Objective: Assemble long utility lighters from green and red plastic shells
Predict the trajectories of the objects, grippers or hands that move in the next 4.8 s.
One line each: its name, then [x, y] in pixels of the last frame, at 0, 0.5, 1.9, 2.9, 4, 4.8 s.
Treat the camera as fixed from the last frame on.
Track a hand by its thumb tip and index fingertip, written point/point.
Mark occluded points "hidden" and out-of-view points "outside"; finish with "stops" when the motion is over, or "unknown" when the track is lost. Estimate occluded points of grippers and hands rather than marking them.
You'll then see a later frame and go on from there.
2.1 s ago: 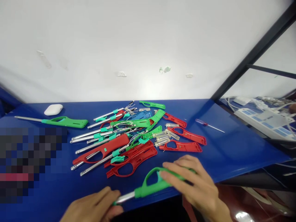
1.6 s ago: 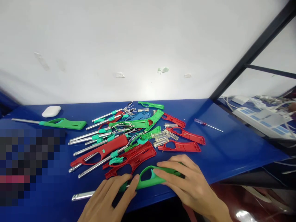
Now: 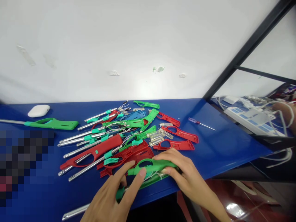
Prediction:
green lighter shell cover half: [155, 166] [169, 143] [187, 124] stops
green lighter shell base half: [153, 179] [157, 173] [156, 174] [158, 172] [161, 168] [161, 168]
metal lighter nozzle tube with wires: [79, 211] [78, 212] [85, 204] [88, 201] [86, 195] [101, 166]
clear lighter fuel tank: hidden [167, 169] hidden [167, 166] [185, 145] hidden
left hand: [120, 190]/[142, 172] [117, 195]/[139, 176] [130, 189]/[146, 177] [134, 185]/[144, 180] [131, 180]/[138, 172] [126, 181]/[147, 170]
right hand: [163, 168]/[154, 161] [177, 148]/[169, 143] [159, 165]/[155, 162] [168, 164]/[163, 165] [183, 144]/[180, 147] [172, 134]/[176, 142]

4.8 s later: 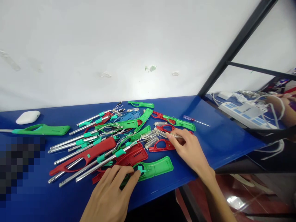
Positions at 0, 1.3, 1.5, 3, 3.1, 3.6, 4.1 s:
green lighter shell base half: [154, 169] [162, 156] [159, 157] [152, 158] [150, 157] [145, 157] [145, 157]
teal lighter trigger: [141, 169] [161, 136] stops
left hand: [118, 185]/[141, 172] [149, 175]/[157, 159] [137, 177]/[140, 152] [146, 181]/[151, 159] [146, 181]/[149, 157] [135, 165]/[132, 141] [130, 150]/[130, 132]
right hand: [166, 133]/[170, 141] [204, 129]/[202, 132] [199, 131]/[199, 133] [187, 137]/[187, 123] stops

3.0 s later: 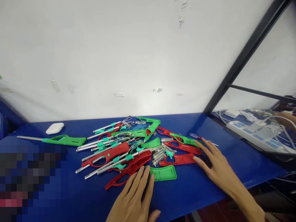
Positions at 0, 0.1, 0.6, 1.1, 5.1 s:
whole green utility lighter: [64, 140] [64, 140] [64, 140] [64, 140] [157, 148]
left hand: [154, 202]/[160, 176] [154, 201]/[158, 173] [143, 181]/[142, 156] [139, 165]/[140, 146] [131, 171]/[143, 158]
right hand: [196, 156]/[195, 141] [196, 157]/[195, 142] [196, 157]/[197, 142] [196, 157]/[196, 142] [164, 152]/[154, 144]

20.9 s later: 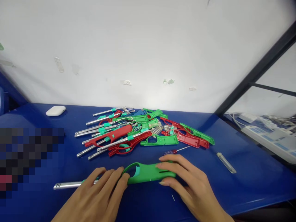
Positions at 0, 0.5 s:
left hand: [102, 193]/[128, 177] [116, 185]/[123, 173]
right hand: [163, 178]/[157, 169] [159, 177]/[155, 161]

